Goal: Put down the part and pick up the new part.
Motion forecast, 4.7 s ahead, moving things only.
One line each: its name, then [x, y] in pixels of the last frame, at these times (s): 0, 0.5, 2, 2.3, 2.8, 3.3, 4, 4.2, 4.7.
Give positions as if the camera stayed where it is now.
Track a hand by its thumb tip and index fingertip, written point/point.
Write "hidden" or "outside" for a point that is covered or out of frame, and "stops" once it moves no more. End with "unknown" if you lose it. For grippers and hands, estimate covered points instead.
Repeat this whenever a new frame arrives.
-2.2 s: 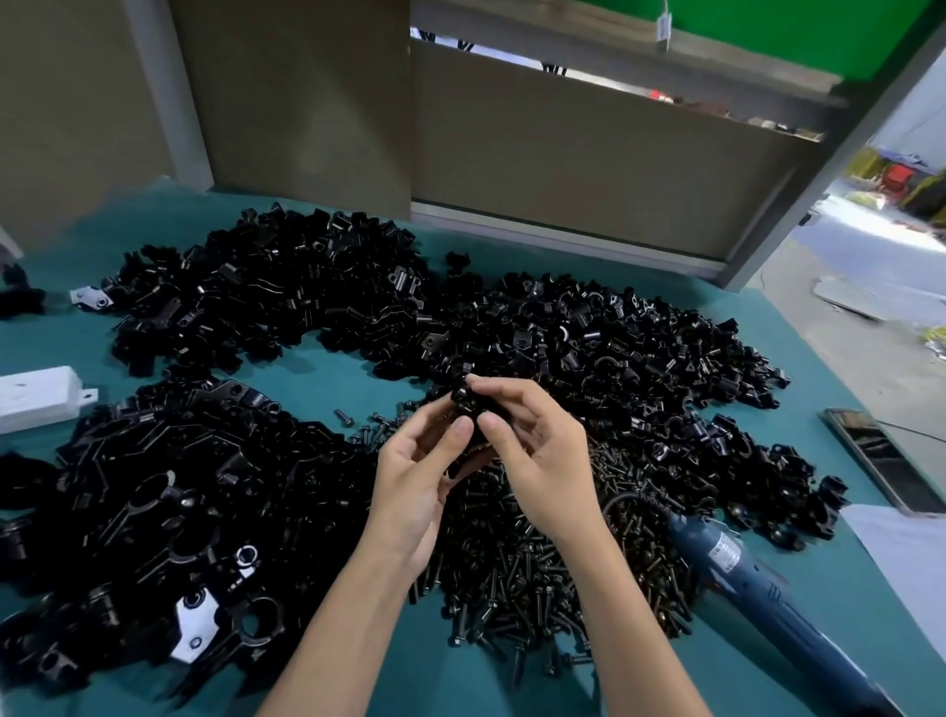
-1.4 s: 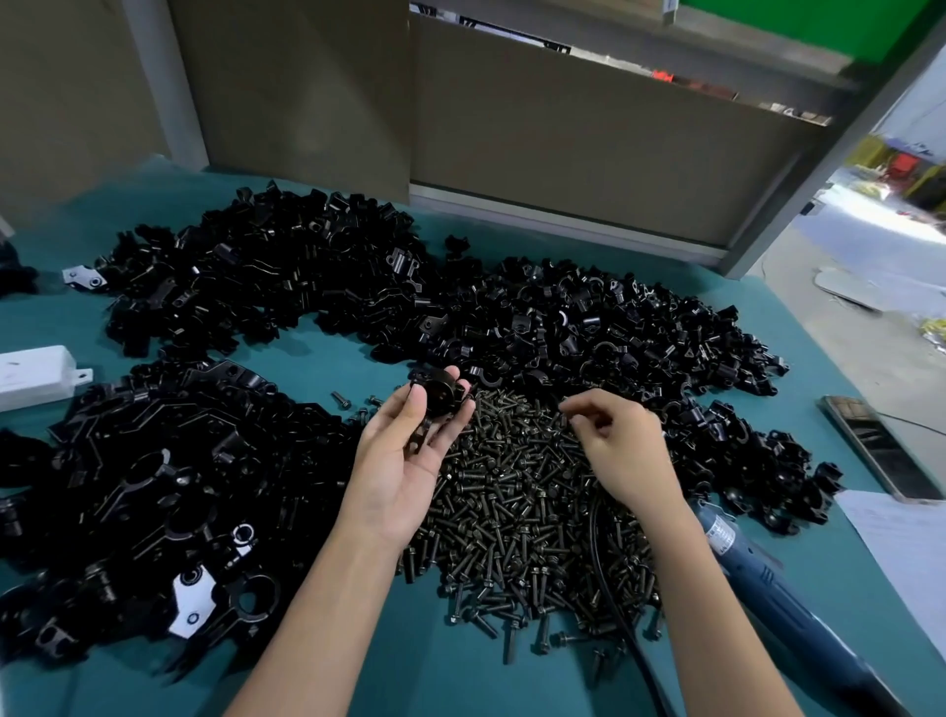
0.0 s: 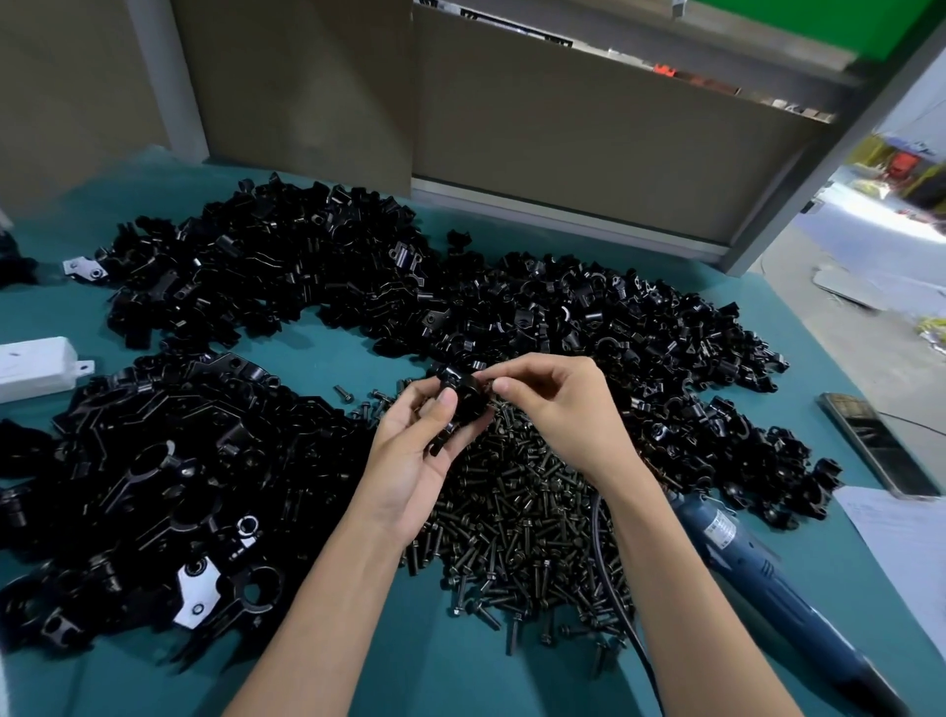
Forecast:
black metal clamp assembly: [463, 396] [453, 393] [440, 389] [443, 389] [451, 395] [460, 397] [435, 399] [434, 401] [444, 408]
blue electric screwdriver: [783, 603] [783, 603] [783, 603] [783, 603] [783, 603] [783, 603] [762, 577] [755, 524] [723, 273]
dark steel bolt: hidden hidden [492, 408] [490, 370] [457, 377] [460, 375] hidden hidden hidden
left hand: [450, 391]/[459, 383] [441, 386]/[451, 378] [431, 382]/[439, 373] [433, 382]/[440, 377] [449, 394]/[451, 383] [460, 393]/[461, 384] [467, 406]/[451, 371] [475, 407]/[450, 364] [482, 423]/[457, 379]
right hand: [496, 381]/[480, 373] [537, 375]/[526, 384] [493, 410]/[490, 409] [502, 376]/[504, 367] [468, 380]/[461, 362] [470, 382]/[460, 358] [707, 623]/[749, 555] unknown

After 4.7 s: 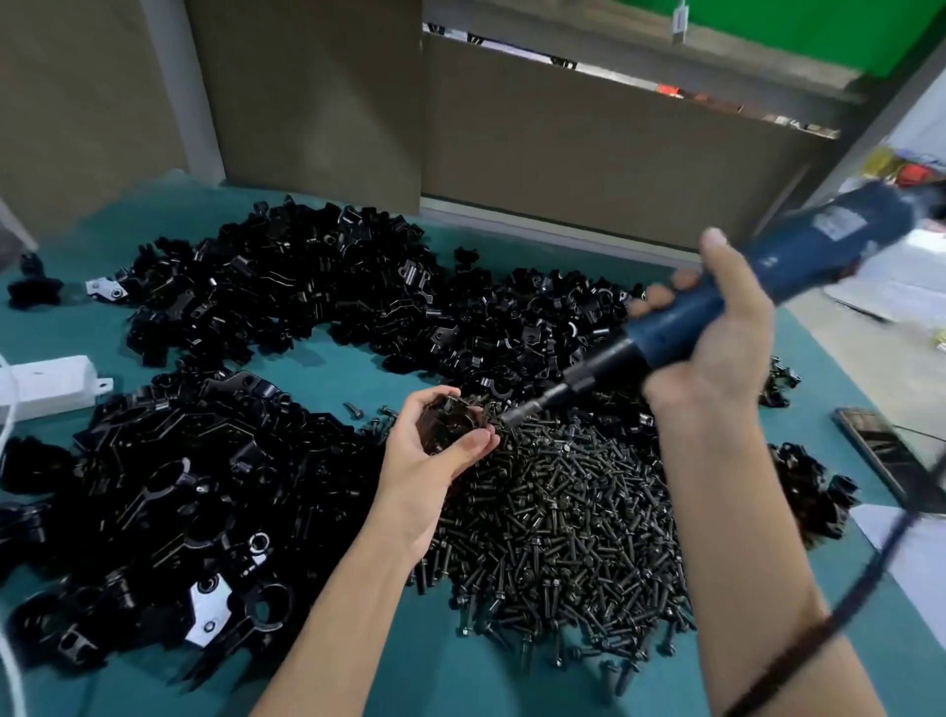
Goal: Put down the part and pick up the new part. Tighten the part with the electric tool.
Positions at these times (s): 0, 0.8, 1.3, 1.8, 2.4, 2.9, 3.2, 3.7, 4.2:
black metal clamp assembly: [451, 424] [465, 434] [473, 438] [478, 442] [479, 449] [471, 450] stops
blue electric screwdriver: [724, 296] [650, 252] [643, 252] [645, 229] [656, 243] [655, 249] [657, 254] [651, 260] [661, 261]
left hand: [489, 440]/[464, 396] [503, 458]/[490, 409] [507, 464]/[495, 412] [508, 464]/[496, 419] [508, 474]/[504, 435] [517, 452]/[497, 446] [504, 453]/[492, 447] [513, 454]/[491, 444] [514, 451]/[492, 442]
right hand: [683, 240]/[690, 254] [592, 215]/[607, 230] [587, 230]/[604, 238] [592, 201]/[599, 214] [735, 212]/[597, 191] [604, 208]/[598, 233] [595, 230]/[609, 242] [760, 217]/[617, 239] [688, 199]/[614, 235]

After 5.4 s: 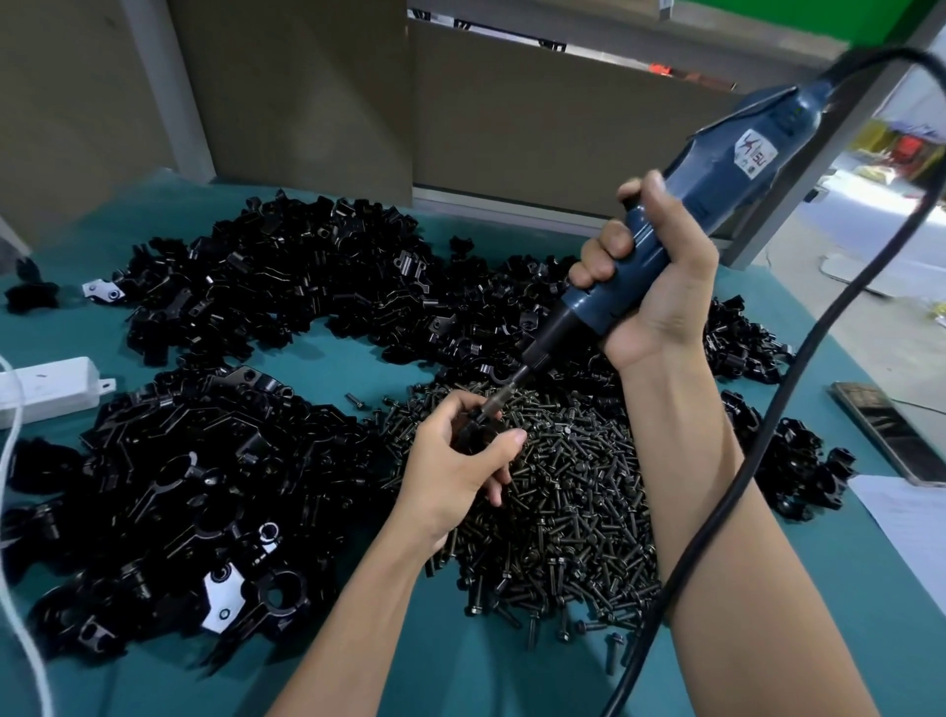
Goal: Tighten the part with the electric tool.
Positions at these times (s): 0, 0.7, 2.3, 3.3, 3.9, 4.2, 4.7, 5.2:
black metal clamp assembly: [476, 432] [478, 437] [477, 440] [473, 430] [462, 426] [459, 426] stops
blue electric screwdriver: [674, 229] [680, 242] [673, 270] [677, 275] [660, 269] [656, 263] [653, 267] [639, 256]
left hand: [523, 436]/[500, 423] [519, 442]/[498, 432] [528, 446]/[498, 439] [513, 424]/[499, 423] [499, 419]/[487, 422] [496, 417]/[487, 420] [496, 418]/[484, 420] [490, 415]/[478, 417]
right hand: [636, 177]/[618, 205] [751, 220]/[620, 179] [749, 234]/[640, 228] [631, 236]/[644, 250] [619, 221]/[624, 240] [613, 216]/[621, 239] [610, 220]/[617, 241] [592, 217]/[603, 238]

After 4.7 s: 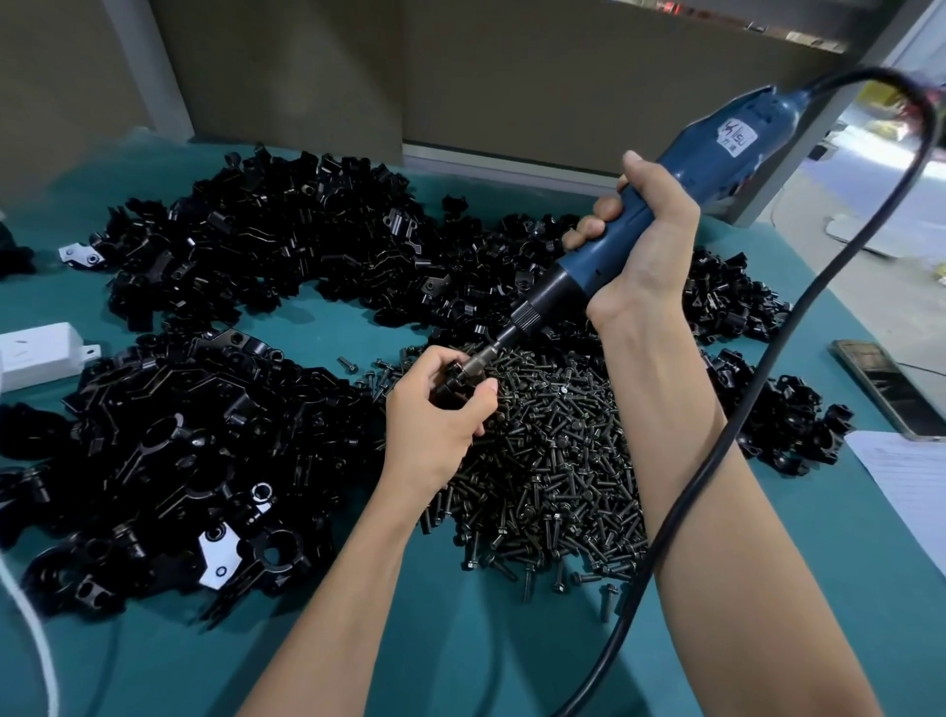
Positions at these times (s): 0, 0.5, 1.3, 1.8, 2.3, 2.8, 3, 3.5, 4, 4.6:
blue electric screwdriver: [653, 214] [639, 203] [633, 209] [631, 210] [627, 205] [643, 205] [648, 200] [746, 154] [729, 176] [715, 181]
left hand: [490, 379]/[478, 380] [484, 376]/[471, 378] [481, 378]/[466, 379] [478, 378]/[466, 380] [479, 378]/[465, 378] [482, 374]/[467, 373] [496, 381]/[481, 379] [499, 396]/[486, 364] [484, 376]/[471, 364] [492, 379]/[475, 357]
right hand: [608, 164]/[616, 188] [589, 161]/[601, 184] [583, 171]/[599, 189] [580, 175]/[596, 192] [574, 172]/[589, 191] [591, 172]/[598, 183] [600, 173]/[602, 176] [730, 118]/[681, 110] [688, 148]/[678, 144] [672, 150]/[667, 153]

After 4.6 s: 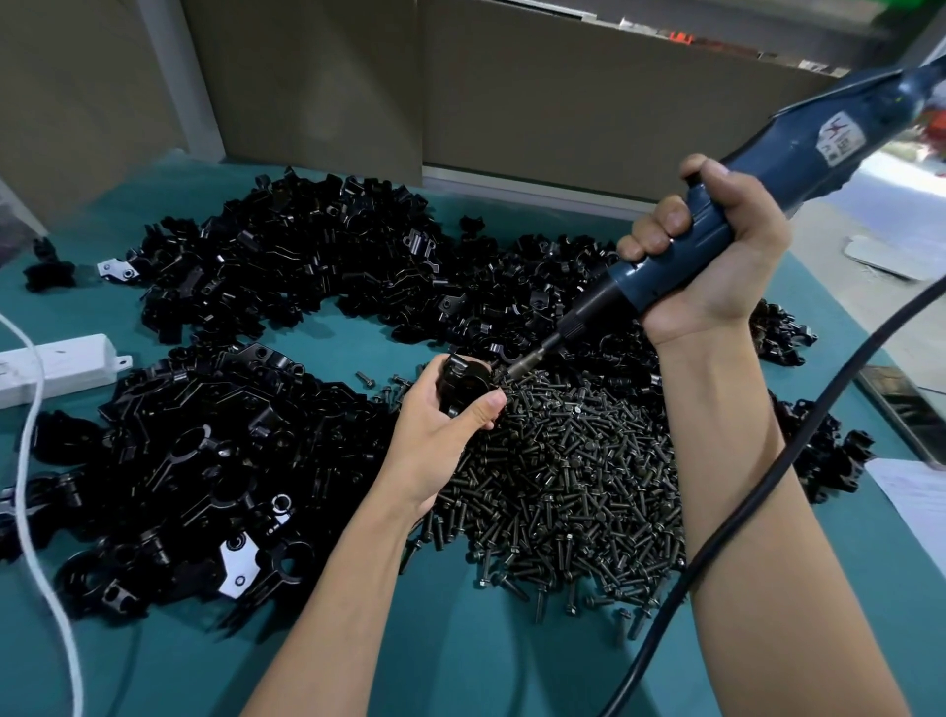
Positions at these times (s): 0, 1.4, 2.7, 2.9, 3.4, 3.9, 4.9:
black metal clamp assembly: [466, 384] [473, 393] [473, 392] [469, 390] [469, 389] [469, 387] [437, 381]
blue electric screwdriver: [727, 208] [696, 201] [691, 202] [688, 202] [686, 202] [697, 203] hidden
left hand: [505, 395]/[489, 374] [514, 405]/[497, 389] [511, 403]/[494, 391] [512, 402]/[494, 383] [512, 401]/[496, 378] [519, 397]/[489, 365] [461, 387]/[462, 354]
right hand: [684, 178]/[680, 181] [640, 172]/[650, 180] [636, 181]/[641, 185] [633, 180]/[639, 187] [633, 178]/[639, 183] [642, 183]/[637, 176] unknown

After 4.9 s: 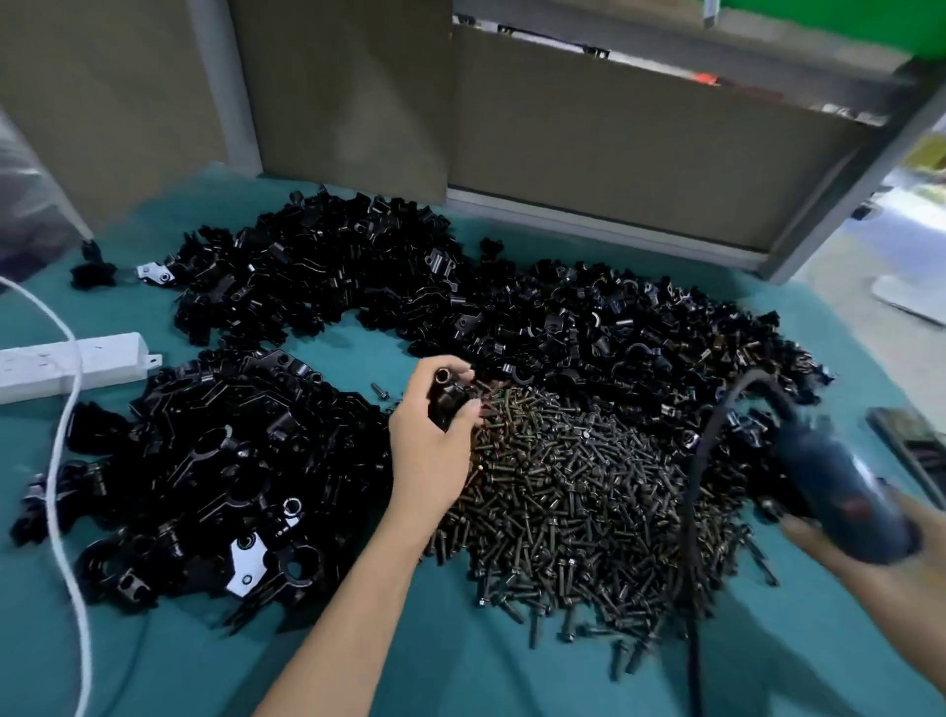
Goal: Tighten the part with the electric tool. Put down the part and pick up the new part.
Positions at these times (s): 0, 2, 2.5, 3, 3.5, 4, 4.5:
black metal clamp assembly: [449, 396] hidden [355, 400] stops
black metal clamp body: hidden [464, 287] [482, 342] [461, 379] [466, 382] [478, 365] [496, 375]
left hand: [472, 404]/[475, 372] [465, 296]/[453, 285] [494, 324]/[502, 315] [458, 361]/[467, 332] [482, 391]/[458, 360] [480, 379]/[477, 342] [512, 397]/[495, 359]

